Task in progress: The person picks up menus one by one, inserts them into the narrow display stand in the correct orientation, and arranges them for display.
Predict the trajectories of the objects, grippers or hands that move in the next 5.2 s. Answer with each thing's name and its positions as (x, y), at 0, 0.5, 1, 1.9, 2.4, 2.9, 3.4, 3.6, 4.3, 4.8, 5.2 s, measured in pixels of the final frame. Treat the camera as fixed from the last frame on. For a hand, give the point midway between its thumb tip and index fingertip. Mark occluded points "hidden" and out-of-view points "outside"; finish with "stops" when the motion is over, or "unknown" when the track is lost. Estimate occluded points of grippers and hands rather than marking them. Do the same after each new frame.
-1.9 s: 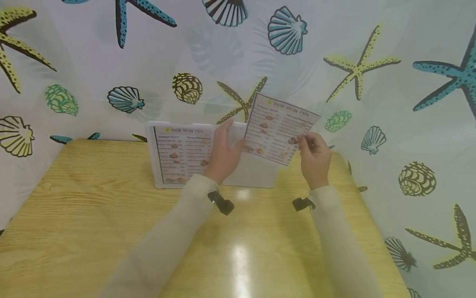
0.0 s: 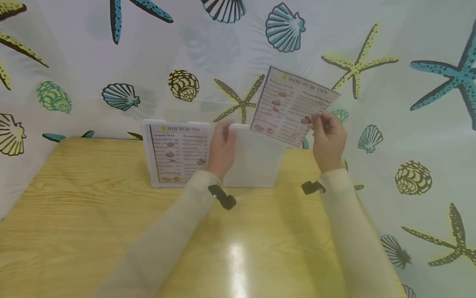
Dim Sum Inn paper menu: (292, 108) (295, 98) (287, 95) (274, 94) (271, 109) (263, 82) (258, 77) (255, 78) stops
left hand: (223, 126) (224, 122) (233, 105) (235, 103) (234, 110) (231, 96) (225, 95) (223, 97) (221, 97) stops
right hand: (293, 118) (296, 109) (291, 101) (279, 111) (279, 106) (276, 102) (276, 103) (273, 103) stops

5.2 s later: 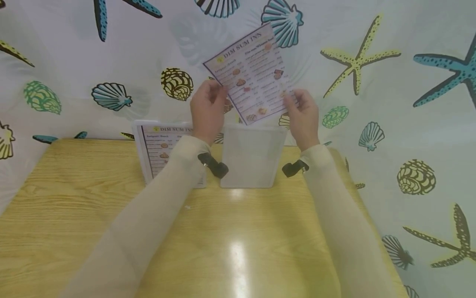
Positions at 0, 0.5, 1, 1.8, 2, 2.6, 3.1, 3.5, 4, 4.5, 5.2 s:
Dim Sum Inn paper menu: (249, 76) (250, 82) (250, 87) (250, 91) (249, 88) (249, 92) (251, 95) (249, 94) (251, 97) (256, 103) (259, 106)
left hand: (215, 92) (215, 96) (216, 99) (213, 99) (212, 98) (213, 101) (215, 104) (213, 104) (214, 106) (217, 112) (218, 113)
right hand: (268, 101) (266, 105) (269, 100) (265, 107) (266, 106) (264, 107) (263, 110) (266, 109) (264, 113) (264, 115) (264, 121)

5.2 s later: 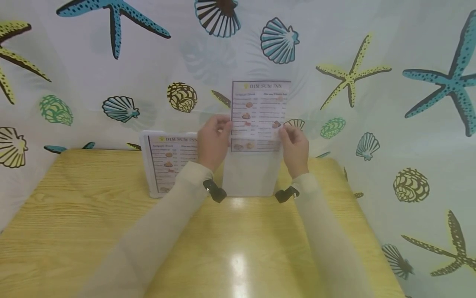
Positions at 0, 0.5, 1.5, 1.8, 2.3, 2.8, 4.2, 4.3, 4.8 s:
Dim Sum Inn paper menu: (259, 117) (260, 119) (260, 124) (260, 127) (259, 130) (259, 132) (257, 140) stops

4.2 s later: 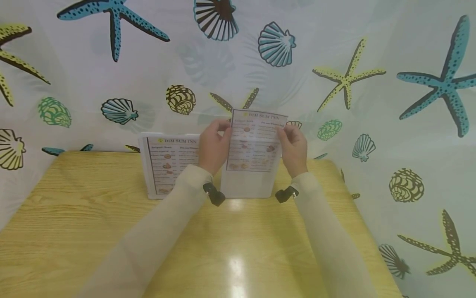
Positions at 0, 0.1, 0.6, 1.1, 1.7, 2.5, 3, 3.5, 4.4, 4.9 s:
Dim Sum Inn paper menu: (255, 142) (255, 142) (254, 145) (254, 148) (253, 154) (251, 159) (251, 161) (250, 164) stops

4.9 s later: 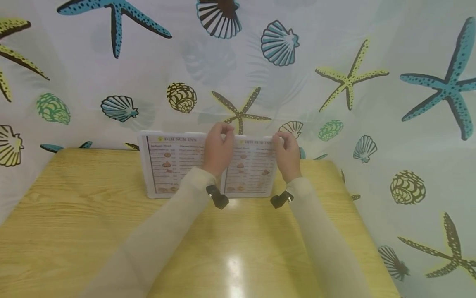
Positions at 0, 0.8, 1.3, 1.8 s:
left hand: (221, 131) (176, 162) (133, 156) (142, 161)
right hand: (260, 136) (267, 159) (258, 167) (258, 168)

